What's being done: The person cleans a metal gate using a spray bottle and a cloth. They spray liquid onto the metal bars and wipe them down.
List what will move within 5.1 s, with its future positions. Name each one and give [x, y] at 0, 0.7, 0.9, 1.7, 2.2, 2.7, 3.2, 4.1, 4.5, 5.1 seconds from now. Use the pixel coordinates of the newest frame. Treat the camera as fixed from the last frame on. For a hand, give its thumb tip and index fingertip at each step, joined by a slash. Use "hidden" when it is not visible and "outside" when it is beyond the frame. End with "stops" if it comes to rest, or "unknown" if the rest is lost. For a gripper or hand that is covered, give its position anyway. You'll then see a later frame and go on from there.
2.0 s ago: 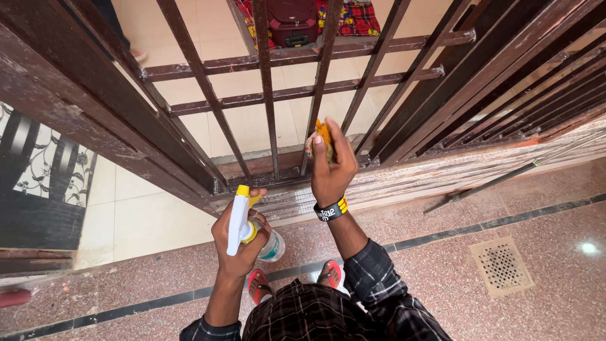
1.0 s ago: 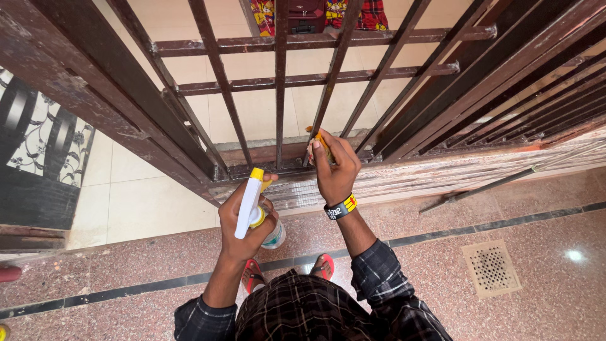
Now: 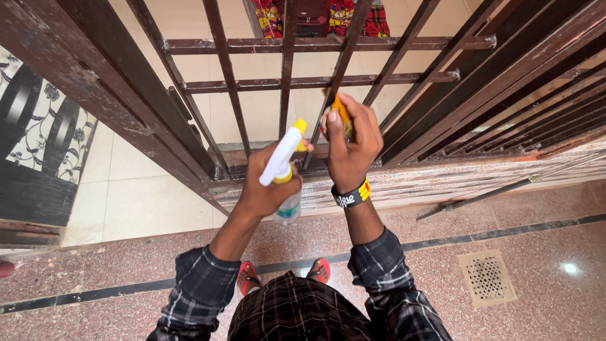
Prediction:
spray bottle with white and yellow trigger: [283, 174] [288, 161] [289, 161] [282, 182] [280, 190] [281, 190] stops
orange patterned cloth: [340, 116] [334, 130] [341, 121] [343, 115] [355, 88] [359, 91] [355, 99] [359, 99] [363, 95] [365, 90]
left hand: [300, 177]/[307, 142] [304, 164]/[312, 130] [305, 165]/[313, 131] [296, 187]/[308, 154] [294, 195]/[304, 159] [295, 196]/[307, 162] [297, 195]/[309, 162] [299, 197]/[310, 162] [296, 196]/[307, 161] [299, 199]/[311, 165]
right hand: [336, 111]/[341, 93] [327, 123]/[332, 111] [334, 118]/[347, 103] [337, 119]/[349, 99] [357, 96]/[362, 73] [350, 97]/[362, 77] [341, 104]/[348, 98] [348, 103]/[361, 90] [355, 99]/[371, 83] [362, 101]/[370, 72]

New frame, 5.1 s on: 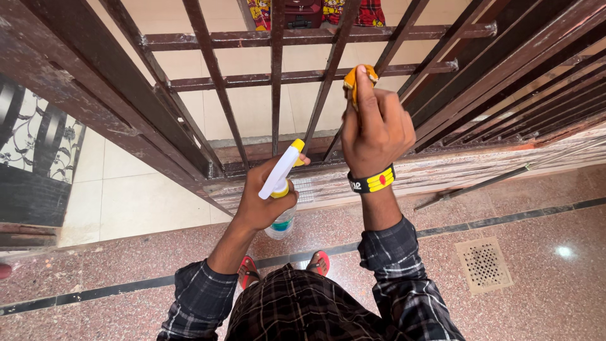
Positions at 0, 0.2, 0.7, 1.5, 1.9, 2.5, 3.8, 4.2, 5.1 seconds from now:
orange patterned cloth: [358, 81] [358, 81] [392, 72] [395, 66] [394, 67] [398, 72] [383, 87] [375, 93] [401, 79]
right hand: [356, 92]/[362, 62] [352, 93]/[362, 62] [373, 77]/[384, 59] [382, 62]/[398, 53] [391, 55]/[403, 46] [391, 62]/[396, 56] [373, 90]/[378, 86] [365, 92]/[371, 92] [393, 81]/[396, 70]

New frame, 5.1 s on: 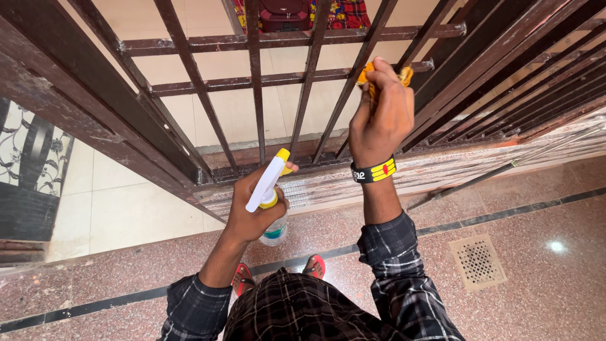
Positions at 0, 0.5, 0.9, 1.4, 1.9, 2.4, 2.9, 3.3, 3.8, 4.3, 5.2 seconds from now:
orange patterned cloth: [379, 80] [376, 80] [376, 80] [385, 79] [379, 104] [371, 99] [370, 97] [368, 100] [352, 113] [349, 116] [346, 103]
right hand: [372, 82]/[373, 71] [366, 89]/[367, 86] [366, 87]/[368, 87] [377, 83]/[374, 80] [374, 101]/[379, 95] [387, 99]/[375, 85] [381, 95]/[375, 80] [378, 105]/[379, 80] [346, 110]/[357, 92] [340, 110]/[350, 105] [344, 109]/[356, 88]

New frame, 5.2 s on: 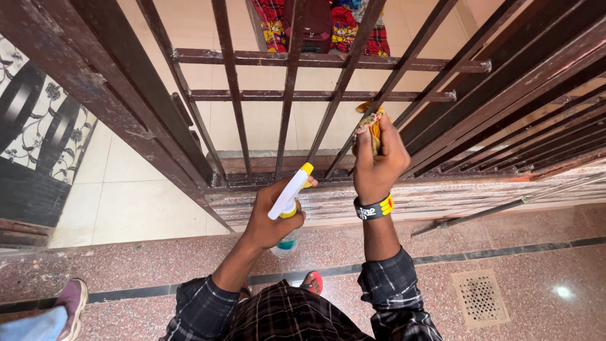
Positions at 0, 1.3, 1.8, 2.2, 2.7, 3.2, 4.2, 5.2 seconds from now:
orange patterned cloth: [371, 125] [363, 145] [364, 142] [360, 144] [369, 145] [378, 134] [357, 146] [329, 156]
left hand: [301, 215]/[313, 183] [297, 211]/[306, 176] [296, 212]/[306, 178] [297, 212]/[307, 177] [297, 210]/[308, 177] [297, 213]/[306, 179] [296, 214]/[305, 182] [292, 212]/[300, 178]
right hand: [369, 130]/[382, 112] [362, 142]/[366, 132] [374, 133]/[374, 123] [363, 142]/[375, 120] [369, 142]/[381, 127] [368, 135]/[381, 127] [344, 144]/[360, 136] [327, 149]/[335, 140]

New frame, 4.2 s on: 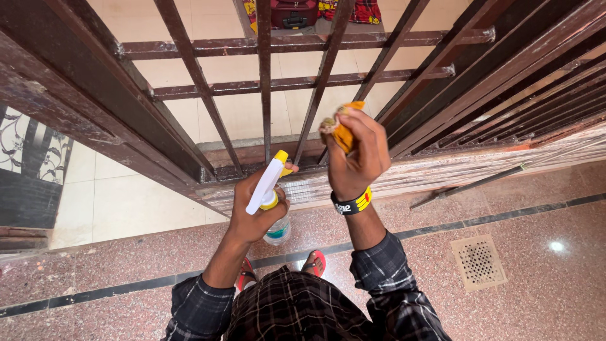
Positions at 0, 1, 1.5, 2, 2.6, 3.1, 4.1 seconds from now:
spray bottle with white and yellow trigger: [269, 200] [264, 199] [263, 198] [266, 199] [263, 199] [258, 200] [247, 204]
orange patterned cloth: [341, 128] [314, 140] [312, 147] [308, 157] [311, 151] [309, 158] [281, 120]
left hand: [285, 203]/[291, 169] [281, 201]/[286, 166] [279, 200]/[285, 163] [281, 200]/[287, 165] [278, 201]/[283, 165] [273, 202]/[277, 165] [264, 206]/[266, 169]
right hand: [328, 127]/[344, 117] [311, 132]/[319, 122] [306, 139]/[315, 133] [304, 152]/[311, 144] [307, 146]/[314, 135] [303, 156]/[312, 147] [274, 128]/[280, 106]

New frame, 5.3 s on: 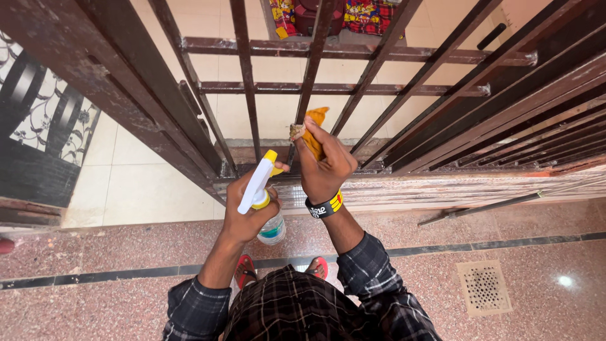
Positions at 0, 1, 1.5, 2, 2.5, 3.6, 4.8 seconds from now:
orange patterned cloth: [311, 132] [308, 136] [304, 135] [300, 116] [297, 113] [282, 97] [283, 94]
right hand: [301, 136]/[310, 119] [300, 138]/[312, 123] [294, 134]/[309, 126] [287, 111]/[310, 119] [288, 105]/[307, 120] [274, 96]/[287, 86] [273, 109]/[260, 79]

